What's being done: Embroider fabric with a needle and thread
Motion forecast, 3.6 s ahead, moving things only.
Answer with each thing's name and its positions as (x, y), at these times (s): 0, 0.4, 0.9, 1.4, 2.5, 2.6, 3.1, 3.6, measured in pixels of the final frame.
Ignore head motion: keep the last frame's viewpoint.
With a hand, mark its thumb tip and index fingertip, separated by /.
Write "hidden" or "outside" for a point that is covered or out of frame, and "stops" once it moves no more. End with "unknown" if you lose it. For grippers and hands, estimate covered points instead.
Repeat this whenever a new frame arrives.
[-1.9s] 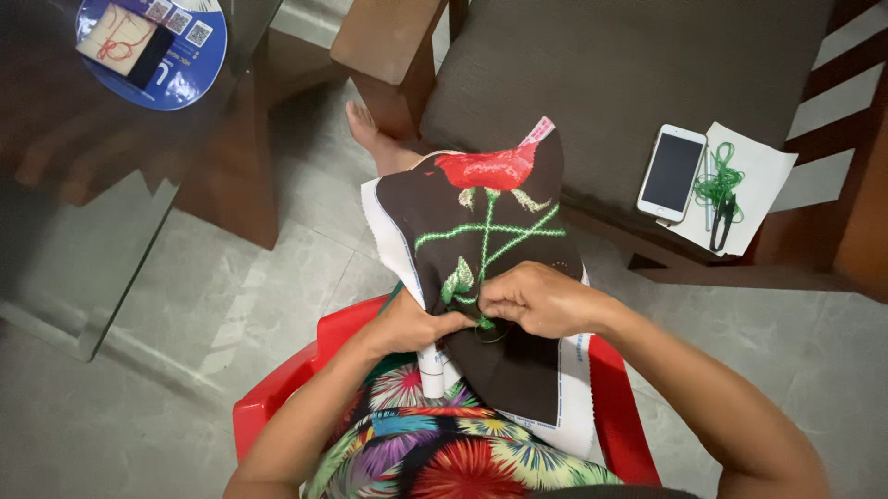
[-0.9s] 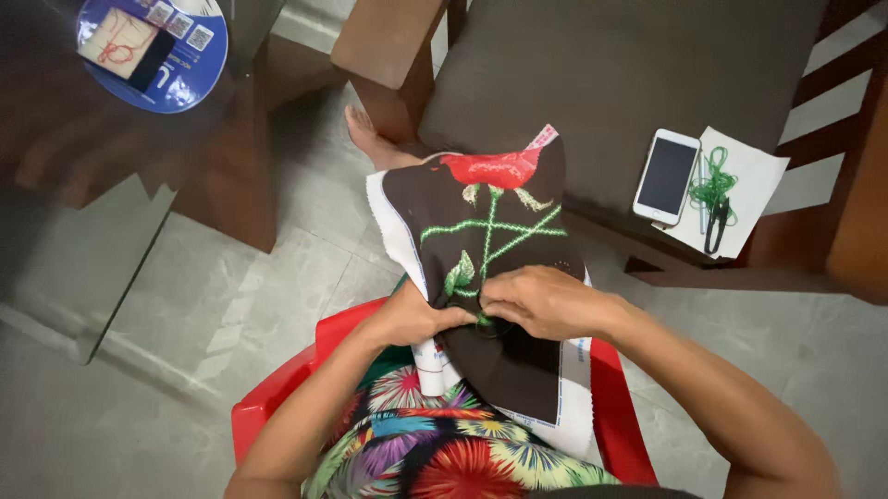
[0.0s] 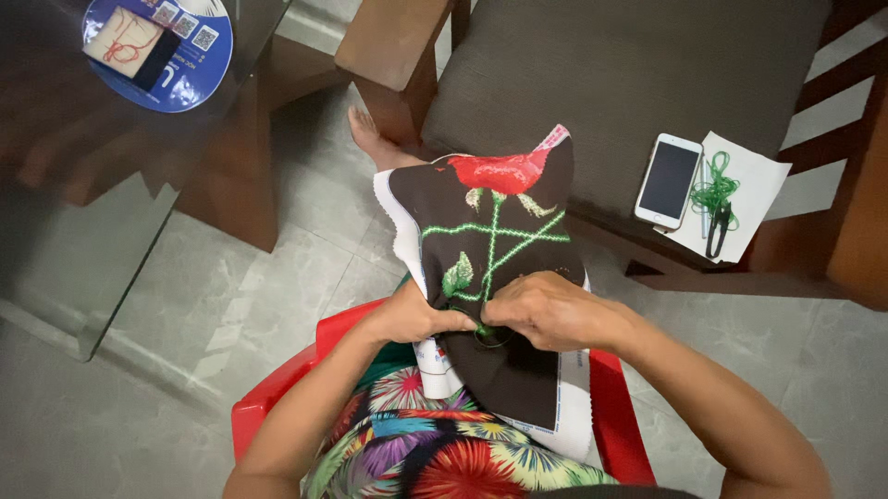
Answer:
needle with green thread: (483, 322) (496, 313) (493, 313) (497, 327) (507, 434) (501, 450) (502, 452) (485, 450)
left hand: (471, 318)/(479, 272) (470, 317)/(484, 264) (485, 308)/(482, 256) (502, 309)/(493, 270) (490, 297)/(485, 261) (492, 299)/(484, 263) (494, 309)/(482, 273) (496, 315)/(481, 277)
right hand: (503, 315)/(482, 328) (502, 309)/(506, 310) (497, 313)/(501, 324) (510, 351)/(500, 335) (489, 447)/(504, 469) (481, 490)/(499, 485) (498, 495)/(496, 478) outside/(466, 487)

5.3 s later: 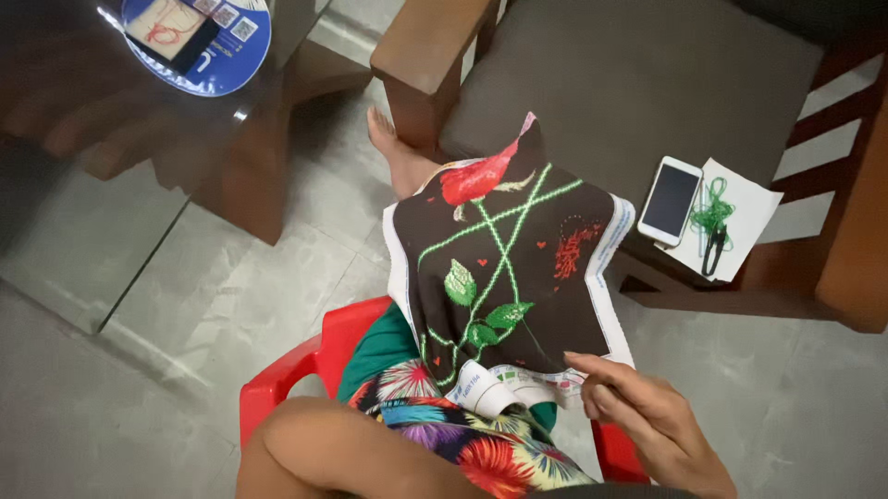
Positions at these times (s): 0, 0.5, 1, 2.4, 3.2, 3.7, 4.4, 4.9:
needle with green thread: (566, 359) (616, 369) (615, 346) (533, 326) (519, 320) stops
right hand: (599, 394)/(568, 358) (639, 379)/(621, 374) (641, 352)/(625, 351) (552, 331)/(540, 322) (536, 330)/(524, 323) (538, 328)/(522, 317) stops

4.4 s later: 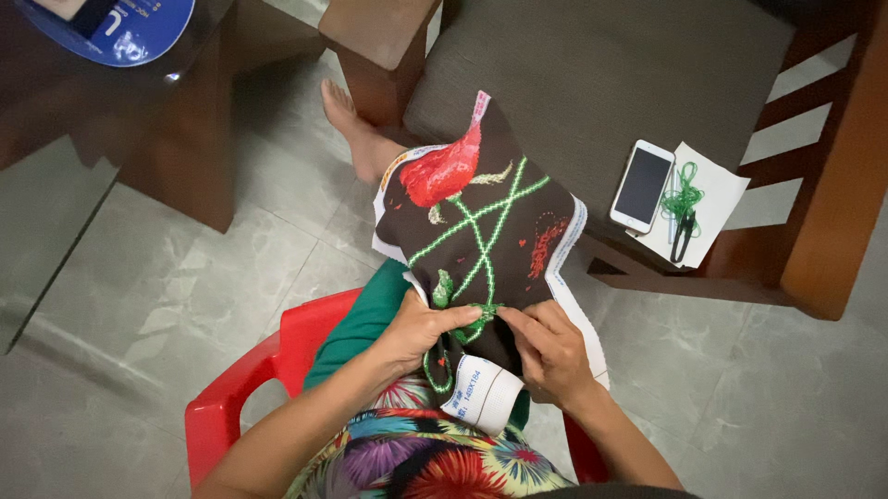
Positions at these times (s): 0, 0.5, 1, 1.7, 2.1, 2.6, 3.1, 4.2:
needle with green thread: (495, 310) (496, 310) (497, 309) (495, 309) (494, 309) (494, 309) (496, 307) (491, 340)
right hand: (521, 322)/(501, 311) (517, 322)/(499, 311) (517, 322)/(500, 311) (513, 322)/(498, 313) (513, 323)/(497, 312) (516, 321)/(497, 314) (521, 317)/(504, 315) (516, 347)/(500, 341)

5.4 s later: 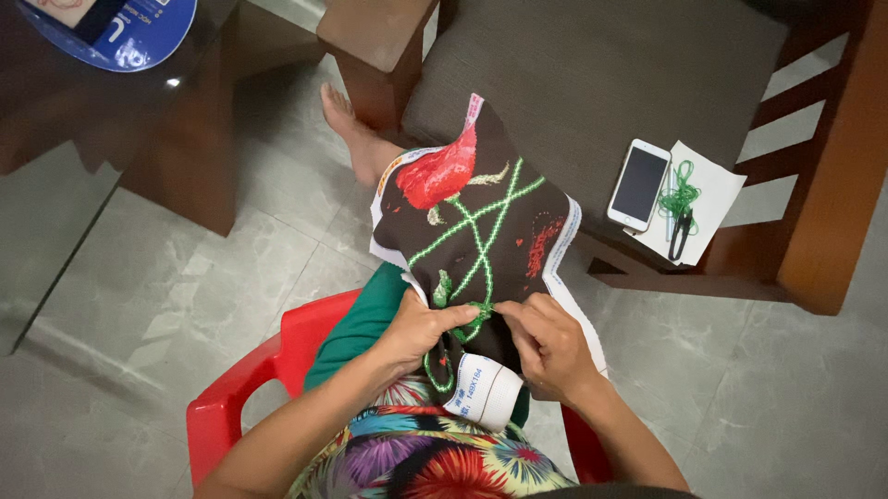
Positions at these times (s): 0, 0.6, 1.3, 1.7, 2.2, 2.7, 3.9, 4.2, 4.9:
right hand: (515, 319)/(496, 307) (510, 317)/(493, 311) (514, 311)/(495, 309) (512, 312)/(495, 310) (508, 314)/(490, 312) (506, 311)/(491, 309) (498, 313)/(493, 317) (509, 313)/(509, 315) (497, 327)/(487, 312)

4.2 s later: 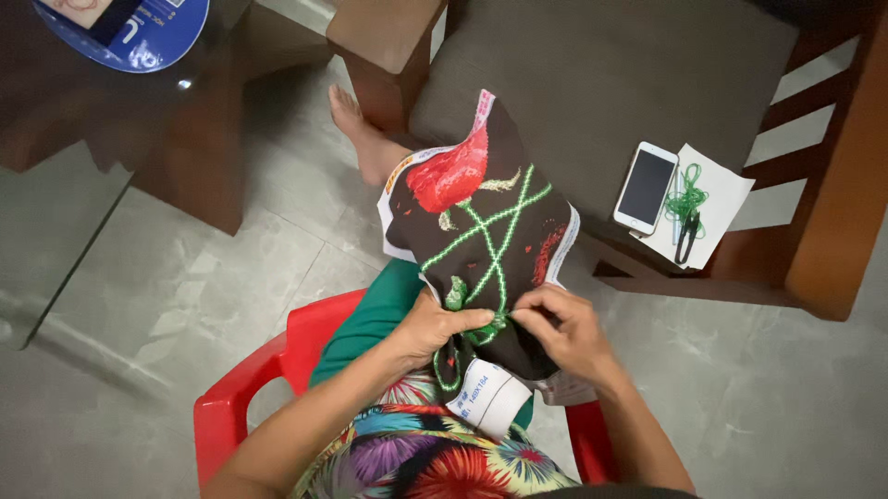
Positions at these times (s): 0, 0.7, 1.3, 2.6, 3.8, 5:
needle with green thread: (509, 315) (494, 305) (495, 453) (531, 317) (544, 312) (549, 325)
left hand: (494, 312)/(488, 276) (507, 301)/(497, 271) (498, 307)/(488, 266) (514, 350)/(523, 326) (503, 358)/(507, 367) (491, 373)/(494, 376)
right hand: (514, 312)/(513, 315) (501, 326)/(491, 311) (498, 492)/(507, 492) (548, 310)/(548, 312) (558, 305)/(558, 313) (581, 310)/(578, 314)

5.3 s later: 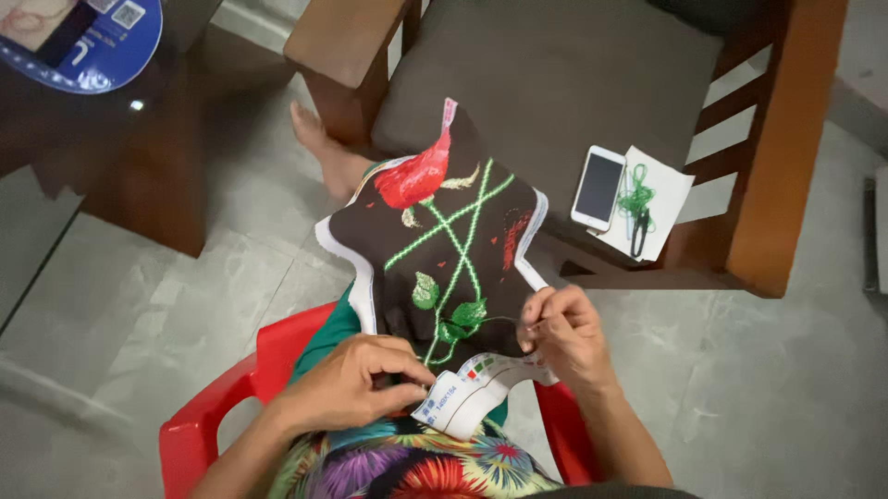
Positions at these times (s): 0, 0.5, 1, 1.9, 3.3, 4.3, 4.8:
dark rose-pattern embroidery fabric: (459, 258) (464, 257) (448, 237) (457, 252) stops
needle with green thread: (524, 326) (535, 330) (509, 319) (468, 297) (483, 304) (470, 305) (469, 304)
left hand: (426, 382)/(432, 380) (441, 319)/(401, 285) (414, 290)/(416, 285) (457, 311)/(442, 274) stops
right hand: (551, 314)/(549, 322) (574, 327)/(563, 332) (526, 300)/(513, 294) (470, 299)/(469, 290) (497, 301)/(496, 296) (490, 314)/(472, 304) (492, 315)/(472, 304)

